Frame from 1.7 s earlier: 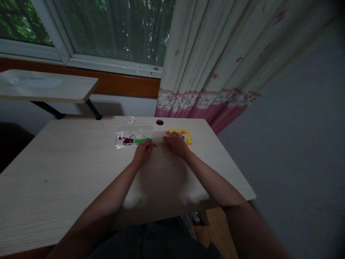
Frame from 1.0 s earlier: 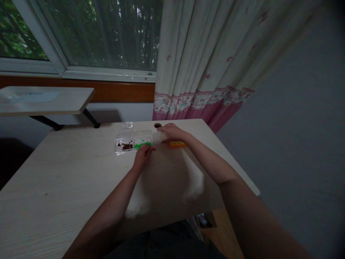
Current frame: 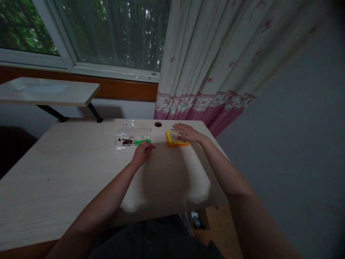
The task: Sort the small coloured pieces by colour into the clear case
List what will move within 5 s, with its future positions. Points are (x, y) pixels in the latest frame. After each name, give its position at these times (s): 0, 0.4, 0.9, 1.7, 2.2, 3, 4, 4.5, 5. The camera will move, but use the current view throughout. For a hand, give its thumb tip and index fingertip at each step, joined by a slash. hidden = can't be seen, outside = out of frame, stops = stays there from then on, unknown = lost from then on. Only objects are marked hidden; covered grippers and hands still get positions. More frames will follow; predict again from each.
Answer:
clear case with green pieces: (142, 137) (142, 137) (143, 140) (140, 141) (141, 141) (179, 134) stops
clear case with dark red pieces: (125, 140) (125, 140) (125, 140) (125, 140) (125, 140) (125, 140) (123, 141) (128, 142) (166, 129)
left hand: (152, 145)/(155, 149) (137, 139)/(141, 141) (128, 149)/(132, 145) (128, 149)/(131, 146) (128, 149)/(131, 146) (128, 149)/(131, 146) (109, 141)/(105, 134) (117, 144)/(112, 135) (118, 143)/(114, 136)
right hand: (176, 138)/(172, 126) (152, 133)/(150, 120) (153, 133)/(148, 129) (147, 148)/(143, 148) (142, 148)/(144, 141) (183, 138)/(178, 125) (132, 142)/(128, 136) (129, 148)/(128, 142) (171, 134)/(169, 123)

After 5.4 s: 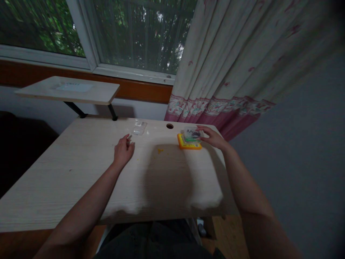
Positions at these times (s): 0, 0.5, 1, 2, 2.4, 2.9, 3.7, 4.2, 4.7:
clear hinged case for yellow pieces: (140, 129) (140, 129) (156, 136) stops
left hand: (133, 143)/(129, 135) (136, 138)/(135, 132) (154, 142)/(153, 141) (142, 158)/(141, 158) (153, 144)/(152, 144) (152, 139)/(152, 140) (152, 139)/(151, 139) (152, 140)/(153, 139) (153, 140)/(155, 139)
right hand: (198, 138)/(195, 131) (194, 139)/(192, 129) (164, 146)/(162, 140) (166, 144)/(163, 142) (164, 145)/(162, 145) (164, 149)/(163, 149) (165, 136)/(165, 137) (163, 137)/(162, 138) (161, 138)/(161, 139)

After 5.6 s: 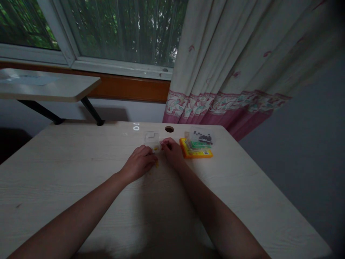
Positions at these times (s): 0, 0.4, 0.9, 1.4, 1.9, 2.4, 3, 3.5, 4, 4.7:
left hand: (154, 162)/(157, 161) (155, 162)/(155, 163) (154, 161)/(154, 160) (144, 145)/(145, 146) (142, 141)/(139, 142) (144, 143)/(143, 141) (142, 144)/(142, 146) (142, 143)/(141, 148) (145, 145)/(144, 148) (146, 146)/(146, 147)
right hand: (162, 142)/(162, 145) (161, 143)/(162, 146) (161, 143)/(161, 145) (160, 144)/(161, 146) (159, 146)/(159, 147) (160, 145)/(159, 146) (159, 157)/(157, 156) (159, 163)/(157, 162) stops

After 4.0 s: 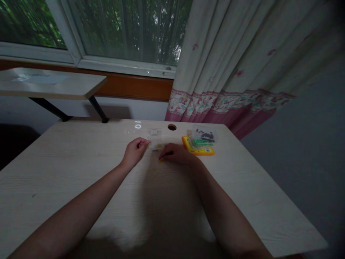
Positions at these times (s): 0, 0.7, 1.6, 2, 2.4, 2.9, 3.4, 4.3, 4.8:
left hand: (149, 142)/(148, 145) (150, 143)/(150, 144) (158, 159)/(160, 157) (159, 162)/(160, 161) (158, 161)/(158, 161) (158, 161)/(158, 160) (158, 160)/(157, 160) (159, 164)/(157, 161) (157, 153)/(154, 154)
right hand: (162, 160)/(159, 159) (162, 158)/(160, 158) (165, 148)/(165, 149) (165, 147)/(165, 148) (164, 145)/(164, 146) (162, 142)/(163, 143) stops

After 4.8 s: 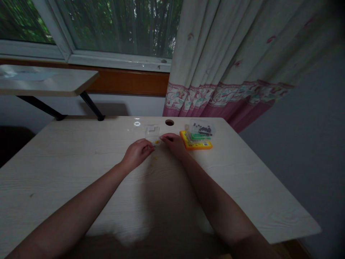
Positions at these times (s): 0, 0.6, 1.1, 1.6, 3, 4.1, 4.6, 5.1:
left hand: (154, 149)/(152, 150) (146, 140)/(146, 140) (146, 140)/(147, 140) (145, 140)/(147, 139) (154, 164)/(154, 160) (154, 155)/(150, 158) (148, 143)/(148, 143) (146, 140)/(146, 141)
right hand: (161, 138)/(161, 139) (161, 138)/(160, 139) (161, 138)/(160, 139) (161, 138)/(160, 139) (159, 154)/(158, 154) (164, 139)/(163, 139) (162, 137)/(162, 138) (161, 136)/(161, 137)

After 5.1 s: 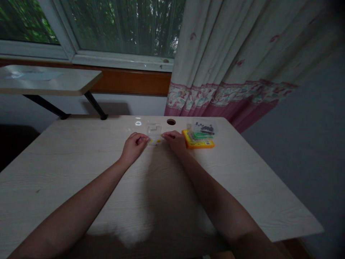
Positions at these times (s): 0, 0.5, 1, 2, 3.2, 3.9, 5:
left hand: (148, 139)/(148, 140) (148, 139)/(147, 140) (147, 139)/(148, 139) (148, 139)/(150, 138) (147, 139)/(150, 138) (147, 139)/(150, 138) (151, 143)/(141, 124)
right hand: (163, 135)/(163, 136) (162, 137)/(161, 138) (162, 136)/(161, 137) (162, 135)/(161, 136) (171, 156)/(170, 156) (162, 136)/(161, 137) (161, 136)/(166, 124)

